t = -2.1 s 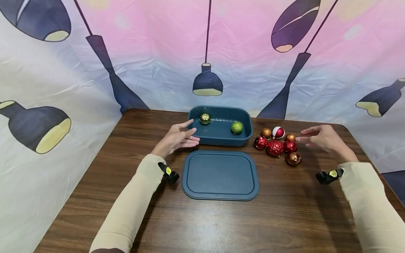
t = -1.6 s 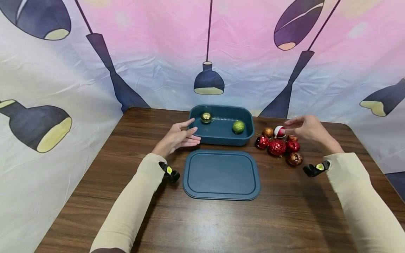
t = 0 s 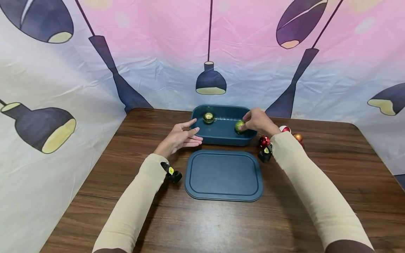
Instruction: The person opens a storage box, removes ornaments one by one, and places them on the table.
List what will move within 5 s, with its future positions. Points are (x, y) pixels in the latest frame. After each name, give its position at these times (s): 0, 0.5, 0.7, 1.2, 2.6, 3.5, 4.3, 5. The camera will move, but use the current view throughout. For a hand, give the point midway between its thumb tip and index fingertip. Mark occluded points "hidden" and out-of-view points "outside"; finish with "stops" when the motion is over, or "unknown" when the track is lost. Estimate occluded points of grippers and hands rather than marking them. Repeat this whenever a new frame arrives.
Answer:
green glitter ball ornament: (240, 127) (235, 129) (233, 129) (232, 129) (286, 124) (310, 140) (311, 146) (310, 145)
right hand: (236, 123) (231, 124) (229, 125) (228, 126) (282, 122) (308, 137) (308, 144) (312, 137)

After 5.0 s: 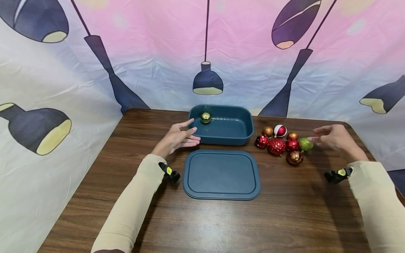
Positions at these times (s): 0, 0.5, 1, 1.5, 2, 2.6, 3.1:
right hand: (307, 136) (279, 127) (240, 124) (220, 123) (208, 120) (202, 117) (200, 117)

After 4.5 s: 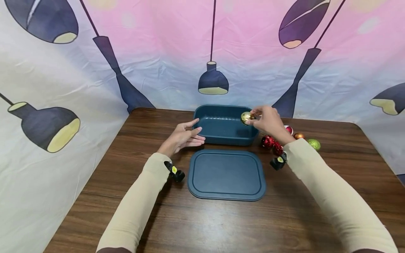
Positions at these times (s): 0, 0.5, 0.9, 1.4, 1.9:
shiny gold ball ornament: (247, 118) (282, 128) (308, 139) (319, 152) (314, 158)
right hand: (244, 117) (281, 128) (307, 139) (319, 152) (315, 158)

